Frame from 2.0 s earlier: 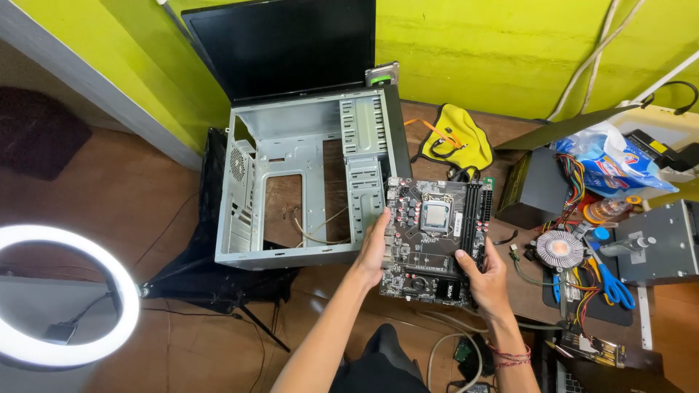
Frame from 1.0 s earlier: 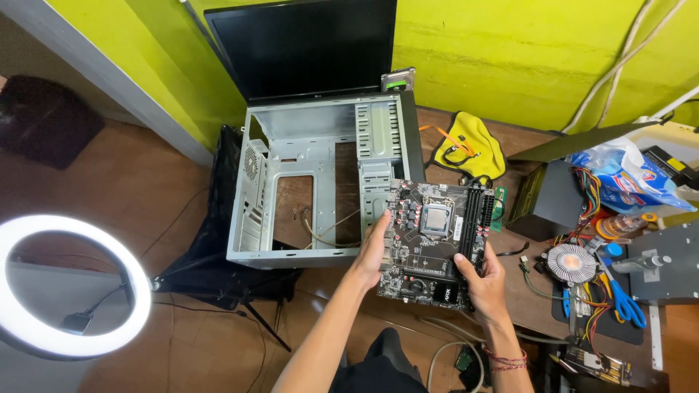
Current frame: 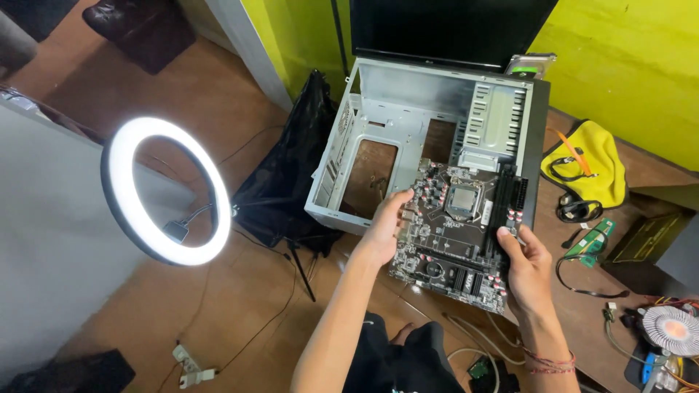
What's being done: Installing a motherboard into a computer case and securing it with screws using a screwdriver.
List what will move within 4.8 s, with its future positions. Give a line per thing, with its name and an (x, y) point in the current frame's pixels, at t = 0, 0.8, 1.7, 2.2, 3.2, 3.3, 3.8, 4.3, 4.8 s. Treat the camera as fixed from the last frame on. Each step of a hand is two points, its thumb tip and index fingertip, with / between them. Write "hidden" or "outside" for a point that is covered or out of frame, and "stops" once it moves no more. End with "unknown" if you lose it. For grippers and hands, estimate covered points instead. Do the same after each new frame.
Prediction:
black motherboard: (458, 233) (392, 127) (410, 128) (402, 132) (380, 163) stops
left hand: (415, 187)/(410, 197) (356, 142)/(361, 135) (366, 170)/(365, 173) (357, 196)/(360, 194) (368, 212)/(362, 209) (364, 210)/(360, 206) (356, 210)/(352, 199) (357, 209)/(354, 187) (356, 206)/(355, 186)
right hand: (504, 231)/(501, 225) (425, 125)/(429, 119) (437, 123)/(447, 112) (428, 129)/(437, 119) (410, 164)/(414, 160) (409, 165)/(413, 161) stops

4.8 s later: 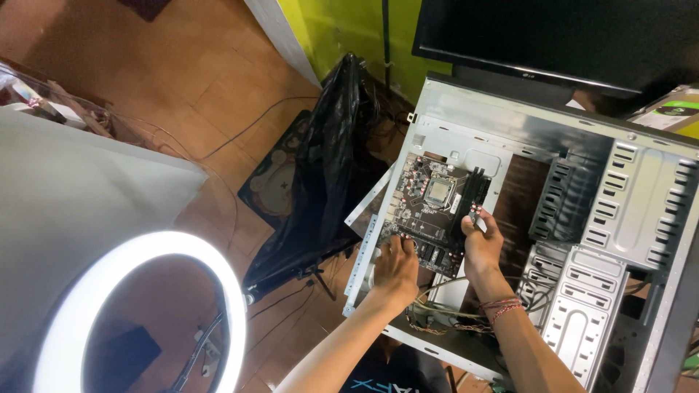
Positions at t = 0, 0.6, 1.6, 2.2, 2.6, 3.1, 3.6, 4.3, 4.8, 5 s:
left hand: (405, 284)/(404, 249) (406, 282)/(404, 248) (418, 279)/(404, 249) (419, 277)/(403, 247) (422, 277)/(404, 250) (420, 274)/(402, 249) (407, 246)/(398, 213) (409, 242)/(396, 203) (409, 263)/(396, 228) (421, 263)/(393, 243)

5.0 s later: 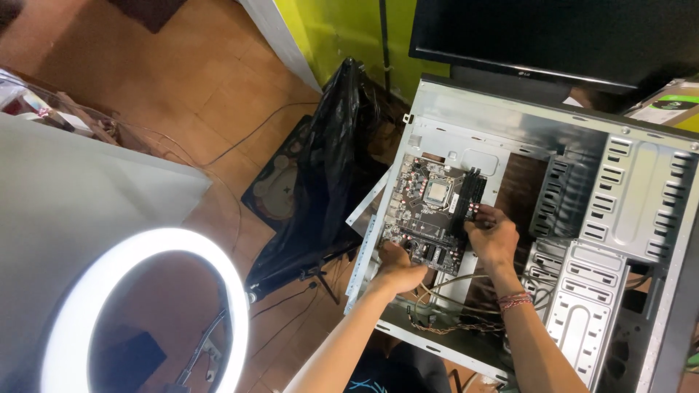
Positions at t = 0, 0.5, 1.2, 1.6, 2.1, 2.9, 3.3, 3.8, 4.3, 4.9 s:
left hand: (421, 267)/(394, 247) (412, 257)/(399, 252) (414, 261)/(402, 258) (413, 263)/(388, 252) (423, 275)/(398, 250) (430, 283)/(401, 253) (436, 277)/(394, 248) (428, 274)/(393, 250) (417, 276)/(388, 248) (381, 247)/(379, 216)

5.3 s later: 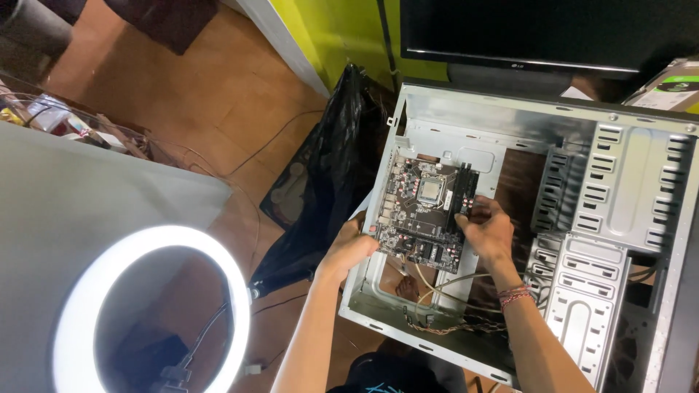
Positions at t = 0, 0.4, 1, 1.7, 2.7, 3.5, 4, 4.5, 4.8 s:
left hand: (375, 252)/(375, 221) (369, 252)/(374, 231) (382, 223)/(395, 200) (383, 224)/(391, 192) (383, 222)/(391, 191) (380, 224)/(391, 199) (382, 225)/(393, 204) (387, 224)/(386, 201) (376, 236)/(370, 222)
right hand: (459, 218)/(476, 201) (447, 226)/(470, 209) (448, 223)/(473, 200) (449, 223)/(474, 203) (448, 221)/(475, 199) (444, 219)/(472, 200) (445, 220)/(470, 203) (451, 227)/(471, 209) (453, 237)/(469, 223)

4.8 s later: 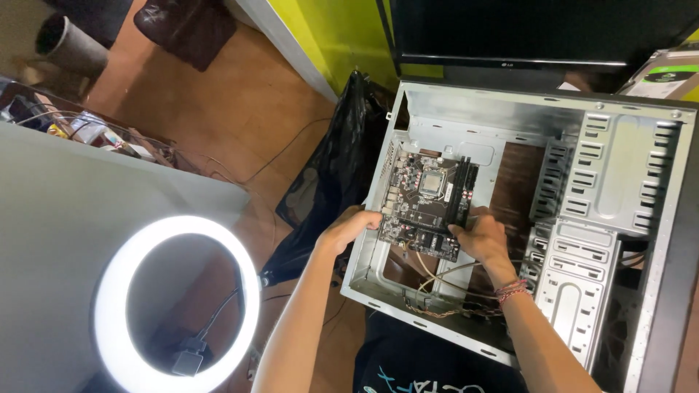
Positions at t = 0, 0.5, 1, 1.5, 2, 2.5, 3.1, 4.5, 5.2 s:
left hand: (377, 226)/(372, 216) (379, 226)/(376, 218) (379, 227)/(380, 221) (376, 228)/(376, 220) (372, 229)/(370, 213) (371, 232)/(373, 221) (376, 220)/(362, 209) (429, 234)/(425, 197) (436, 252)/(430, 211)
right hand: (455, 230)/(471, 217) (456, 228)/(474, 218) (456, 232)/(473, 219) (448, 234)/(468, 219) (411, 269)/(405, 221) (415, 257)/(410, 224) (410, 270)/(404, 227) (437, 196)/(456, 161) (438, 198)/(455, 163)

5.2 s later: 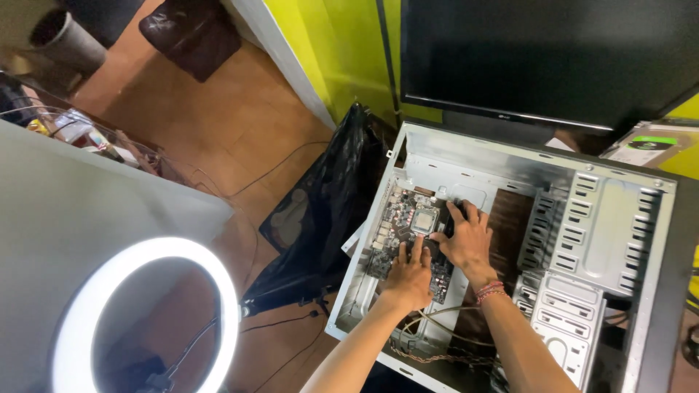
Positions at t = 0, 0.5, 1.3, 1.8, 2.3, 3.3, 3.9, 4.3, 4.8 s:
left hand: (428, 293)/(423, 250) (427, 287)/(424, 251) (373, 239)/(371, 224) stops
right hand: (431, 237)/(450, 205) (433, 234)/(449, 203) (445, 230)/(457, 194) (447, 227)/(470, 197) (454, 234)/(473, 215) (448, 260)/(462, 253) (450, 264)/(461, 257) stops

